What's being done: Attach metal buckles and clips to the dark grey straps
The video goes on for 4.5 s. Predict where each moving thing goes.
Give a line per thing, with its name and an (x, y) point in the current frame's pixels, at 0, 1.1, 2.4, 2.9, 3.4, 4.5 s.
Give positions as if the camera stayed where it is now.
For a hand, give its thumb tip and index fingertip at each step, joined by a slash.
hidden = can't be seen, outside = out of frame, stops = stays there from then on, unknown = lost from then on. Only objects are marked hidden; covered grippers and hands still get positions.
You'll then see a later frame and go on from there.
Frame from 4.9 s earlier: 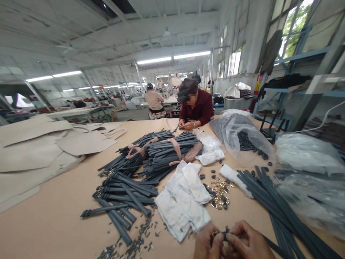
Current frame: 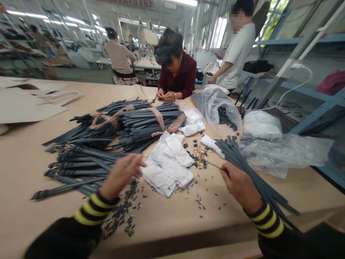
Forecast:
dark grey strap: (222, 170) (226, 209) (217, 202) (192, 173) (202, 168) (228, 201)
small dark grey loop clip: hidden (207, 181) (195, 165) hidden hidden hidden
right hand: (224, 171)/(224, 172) (209, 185)/(206, 187) (205, 177)/(199, 182) (192, 173)/(193, 178) (203, 170)/(206, 178) (210, 171)/(208, 173)

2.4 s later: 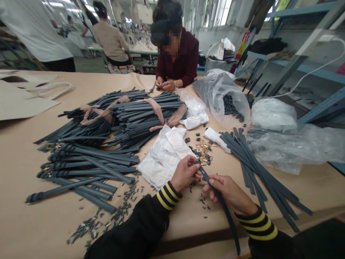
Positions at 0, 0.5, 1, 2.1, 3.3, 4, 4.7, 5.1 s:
dark grey strap: (224, 205) (195, 172) (206, 166) (236, 203) (208, 178) (207, 179) (206, 183) (207, 185)
small dark grey loop clip: hidden hidden hidden (207, 166) (203, 175) (203, 176) hidden hidden
left hand: (202, 165)/(198, 163) (187, 166)/(187, 164) (190, 166)/(193, 165) (210, 168)/(207, 167) (204, 173)/(205, 173) (203, 174)/(202, 175) (206, 181)/(202, 180) (208, 180)/(204, 181)
right hand: (209, 177)/(203, 181) (195, 172)/(197, 177) (207, 168)/(210, 176) (215, 170)/(213, 171) (208, 179)/(211, 191) (208, 180)/(213, 192) (203, 186)/(201, 193) (203, 182)/(200, 175)

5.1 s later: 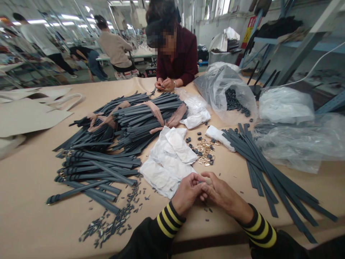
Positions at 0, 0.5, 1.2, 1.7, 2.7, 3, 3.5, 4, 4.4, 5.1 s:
dark grey strap: (207, 187) (211, 181) (224, 174) (227, 168) (213, 182) (213, 185) (207, 181) (204, 179) (205, 182) (210, 196)
gold metal buckle: hidden hidden hidden (207, 158) (203, 170) (206, 177) (212, 188) (210, 187) (210, 190) (209, 195)
left hand: (207, 182)/(204, 183) (207, 172)/(204, 176) (208, 166)/(210, 167) (209, 164)/(209, 167) (205, 169)/(204, 171) (207, 175)/(205, 177) (214, 183)/(211, 185) (207, 181)/(208, 184) (213, 186)/(210, 188) (209, 191)/(217, 193)
right hand: (202, 185)/(200, 177) (213, 185)/(216, 192) (226, 179)/(224, 182) (223, 172)/(221, 172) (215, 183)/(211, 182) (215, 189)/(212, 188) (213, 188)/(213, 185) (212, 189)/(213, 190) (211, 186)/(216, 186) (214, 193)/(217, 196)

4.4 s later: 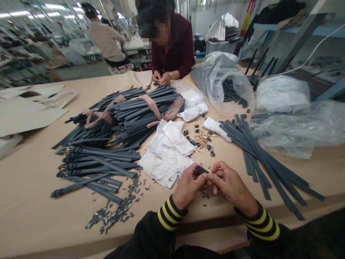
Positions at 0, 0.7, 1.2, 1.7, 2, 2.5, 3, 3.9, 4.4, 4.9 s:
dark grey strap: (202, 170) (206, 183) (211, 191) (207, 179) (223, 175) (227, 168) (236, 162) (233, 157) (212, 165) (209, 166)
left hand: (209, 174)/(207, 176) (204, 178)/(212, 180) (208, 186)/(202, 183) (205, 175)/(200, 174) (206, 169)/(204, 174) (203, 166)/(201, 172) (208, 169)/(207, 174) (205, 171)/(209, 176) (205, 166)/(205, 165) (202, 166)/(204, 167)
right hand: (207, 174)/(212, 174) (210, 180)/(213, 183) (208, 186)/(209, 189) (208, 182)/(210, 186) (210, 163)/(212, 166) (211, 158)/(212, 160) (210, 171)/(210, 172) (210, 172)/(203, 172) unknown

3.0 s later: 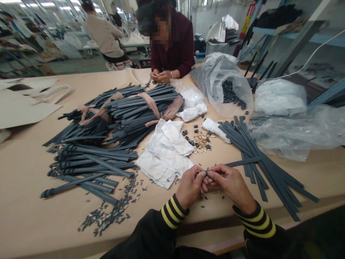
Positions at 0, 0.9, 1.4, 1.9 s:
dark grey strap: (236, 163) (233, 158) (211, 166) (208, 167)
left hand: (207, 171)/(206, 176) (205, 173)/(208, 178) (204, 167)/(204, 166) (202, 167)/(203, 168)

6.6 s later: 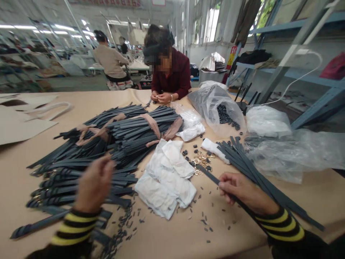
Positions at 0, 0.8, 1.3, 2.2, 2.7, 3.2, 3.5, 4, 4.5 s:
dark grey strap: (233, 197) (215, 206) (218, 203) (217, 202) (221, 205) (213, 200) (212, 199) (214, 200) (205, 189)
left hand: (142, 167)/(145, 174) (195, 176)/(194, 179) (193, 174)/(194, 179) (185, 166)/(183, 169) (185, 166)/(183, 166) (184, 165)/(187, 167) (183, 164)/(185, 167) (185, 165)/(186, 168) (202, 180)/(201, 188)
right hand: (222, 181)/(224, 185) (198, 186)/(198, 187) (201, 181)/(201, 183) (221, 198)/(214, 197) (226, 201)/(218, 198) (210, 199)/(212, 209) (211, 199)/(214, 211) (211, 197)/(212, 209) (205, 189)/(203, 196)

